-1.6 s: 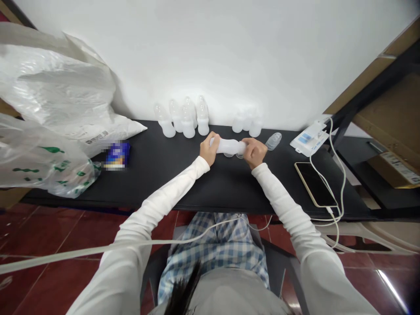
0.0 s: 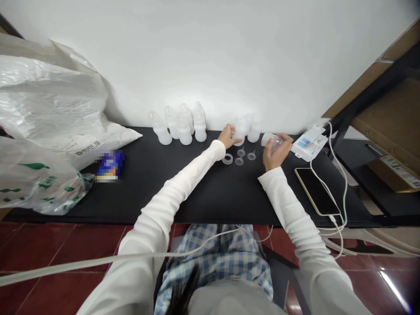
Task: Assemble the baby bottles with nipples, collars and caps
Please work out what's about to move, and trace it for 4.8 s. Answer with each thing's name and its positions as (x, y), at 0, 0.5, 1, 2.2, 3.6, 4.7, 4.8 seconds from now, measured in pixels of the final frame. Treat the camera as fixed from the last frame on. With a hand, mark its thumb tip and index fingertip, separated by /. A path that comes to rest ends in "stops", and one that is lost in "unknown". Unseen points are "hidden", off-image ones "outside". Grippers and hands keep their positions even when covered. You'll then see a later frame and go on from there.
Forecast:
clear dome cap: (277, 142) (272, 142) (249, 152) (234, 157) (240, 158) (253, 139) (275, 139)
white collar ring: (267, 139) (263, 139) (240, 152) (228, 155) (229, 157) (204, 146) (205, 144)
left hand: (241, 141)/(234, 130) (241, 141)/(239, 134) (240, 159)/(236, 160) (228, 147)/(220, 154) (230, 151)/(224, 161) (200, 133)/(197, 146) (198, 132)/(197, 145)
right hand: (271, 139)/(275, 134) (265, 138)/(270, 134) (246, 144)/(245, 149) (228, 158)/(229, 155) (231, 156)/(234, 153) (248, 146)/(246, 140) (266, 135)/(271, 126)

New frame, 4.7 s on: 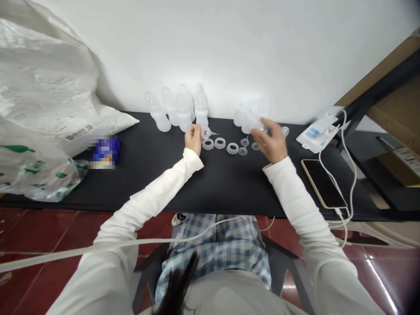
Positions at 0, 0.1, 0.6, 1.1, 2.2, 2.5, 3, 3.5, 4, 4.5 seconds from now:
frosted baby bottle body: (162, 121) (162, 121) (162, 121) (162, 121) (162, 121) (162, 121) (162, 121) (162, 118) (199, 125) (231, 138)
clear dome cap: (261, 126) (283, 127) (289, 130) stops
clear dome cap: (151, 100) (151, 100) (151, 100) (151, 100) (151, 100) (151, 100) (151, 100) (152, 100) (219, 114) (259, 137)
white collar ring: (208, 144) (208, 144) (208, 144) (208, 144) (208, 144) (208, 144) (193, 145) stops
white collar ring: (232, 148) (232, 148) (232, 148) (232, 148) (232, 148) (233, 149) (219, 147) stops
white collar ring: (205, 133) (207, 131) (215, 130) (226, 142) (224, 152) (226, 154) (218, 154) (209, 154) stops
white collar ring: (156, 109) (156, 109) (156, 109) (156, 109) (156, 109) (156, 109) (156, 109) (156, 108) (212, 118) (251, 138)
clear silicone nipple: (212, 133) (213, 131) (223, 133) (233, 144) (252, 152) stops
left hand: (202, 119)/(199, 133) (200, 118)/(198, 132) (212, 126)/(211, 132) (225, 140)/(220, 144) (224, 160)/(216, 154) (235, 156)/(235, 143) (222, 152)/(221, 143) (170, 119)/(159, 115) (199, 135)/(190, 118) (228, 137)/(226, 130)
right hand: (253, 135)/(252, 127) (274, 123)/(279, 113) (278, 122)/(290, 118) (229, 148)/(229, 143) (254, 154)/(249, 147) (260, 146)/(253, 140) (260, 144)/(255, 136) (259, 142)/(259, 131) (248, 127)/(240, 116) (261, 120)/(250, 138)

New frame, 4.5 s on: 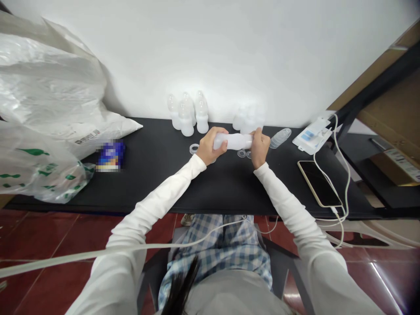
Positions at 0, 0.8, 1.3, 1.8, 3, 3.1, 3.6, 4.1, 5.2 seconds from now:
frosted baby bottle body: (230, 141) (217, 139) (225, 135) (224, 128) (242, 125) hidden hidden hidden hidden
clear dome cap: (255, 140) (243, 145) (248, 139) (273, 135) (271, 136) (265, 137) (252, 140) (237, 143) (296, 126)
white collar ring: (248, 141) (235, 143) (241, 137) (264, 134) (264, 135) (254, 137) (243, 140) (230, 142) (212, 136)
left hand: (227, 140)/(225, 134) (211, 121)/(208, 137) (217, 121)/(218, 129) (219, 123)/(212, 129) (243, 128)/(245, 128) (251, 138)/(250, 138) (239, 135)/(234, 145) (232, 133)/(226, 142) (212, 124)/(205, 136)
right hand: (258, 124)/(248, 141) (236, 153)/(234, 156) (237, 143)/(242, 131) (255, 135)/(262, 125) (266, 128)/(263, 131) (261, 129)/(259, 133) (247, 135)/(246, 136) (231, 151)/(232, 142) (289, 123)/(293, 119)

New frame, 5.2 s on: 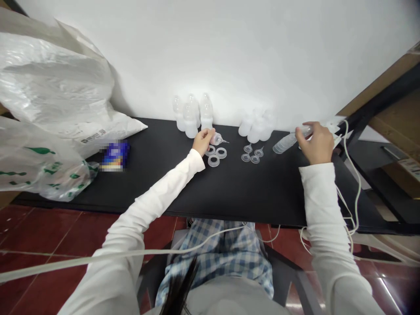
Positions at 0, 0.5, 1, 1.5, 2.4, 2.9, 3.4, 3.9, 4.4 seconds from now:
frosted baby bottle body: (191, 127) (191, 127) (191, 127) (191, 127) (191, 127) (195, 125) (222, 154) (221, 155) (213, 155)
clear dome cap: (304, 131) (278, 134) (273, 132) (273, 132) hidden hidden hidden hidden hidden
clear dome cap: (189, 110) (189, 110) (189, 110) (189, 110) (189, 110) (203, 110) (244, 155) (244, 157) (238, 157)
stack of clear dome caps: (283, 144) (272, 142) (268, 140) stops
white collar ring: (217, 139) (223, 138) (229, 142) (223, 151) (202, 160) stops
white collar ring: (190, 119) (190, 119) (190, 119) (190, 119) (190, 119) (200, 116) (237, 155) (238, 156) (232, 156)
clear silicone nipple: (223, 141) (230, 141) (234, 143) (233, 152) (269, 158) stops
left hand: (217, 127)/(210, 139) (226, 135)/(220, 139) (232, 140)/(221, 143) (227, 137)/(227, 147) (197, 141)/(189, 139) (200, 134)/(189, 122) (221, 160)/(228, 150) (224, 154)/(226, 148) (221, 138)/(220, 160)
right hand: (297, 129)/(301, 125) (271, 135)/(280, 124) (231, 147)/(231, 141) (235, 154)/(233, 155) (274, 148)/(270, 143) (232, 147)/(229, 137) (242, 141)/(237, 154) (237, 159)/(235, 147) (230, 167)/(227, 156)

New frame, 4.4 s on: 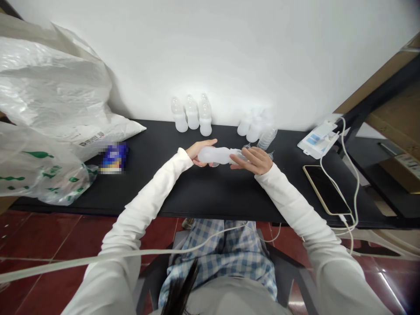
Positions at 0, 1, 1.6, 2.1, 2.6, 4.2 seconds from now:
frosted baby bottle body: (213, 155) (209, 135) (212, 139) (223, 149) (233, 154) (229, 128)
clear dome cap: (238, 157) (285, 128) (278, 145) stops
white collar ring: (231, 156) (218, 122) (226, 133) (238, 149) (249, 155) (270, 141)
clear silicone nipple: hidden (221, 114) (232, 129) hidden hidden (274, 136)
left hand: (220, 138)/(219, 159) (211, 136)/(209, 131) (216, 145)/(212, 133) (222, 153)/(230, 145) (230, 142)/(228, 151) (235, 136)/(227, 124)
right hand: (230, 167)/(226, 156) (273, 129)/(286, 116) (272, 144)/(277, 140) (236, 146)/(235, 141) (247, 147)/(239, 146) (259, 136)/(276, 118)

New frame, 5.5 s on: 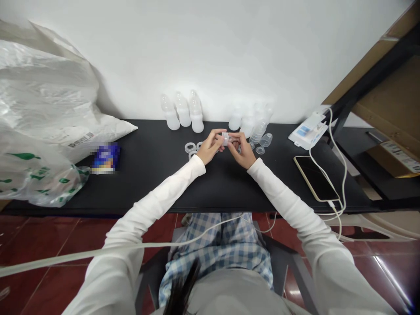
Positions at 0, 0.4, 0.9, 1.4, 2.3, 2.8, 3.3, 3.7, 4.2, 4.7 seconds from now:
frosted baby bottle body: (172, 120) (172, 120) (172, 120) (172, 120) (199, 133) (220, 144) (221, 143) (197, 132) (211, 131) (214, 135)
clear dome cap: (166, 101) (166, 101) (166, 101) (166, 101) (210, 125) (245, 145) (247, 148) (245, 139) (284, 127) (278, 132)
white collar ring: (225, 139) (222, 147) (176, 141) (179, 150) stops
clear silicone nipple: (229, 139) (227, 148) (226, 144) (226, 148) stops
left hand: (224, 136)/(226, 133) (224, 139)/(221, 146) (184, 146)/(175, 137) (179, 152)/(178, 143) unknown
right hand: (228, 144)/(228, 135) (226, 147)/(224, 151) (230, 146)/(224, 143) (229, 146)/(224, 141) (238, 138)/(235, 126) (246, 131)/(239, 145) (243, 140)/(236, 143) (239, 141)/(239, 137) (279, 122)/(283, 117) (275, 125)/(274, 118)

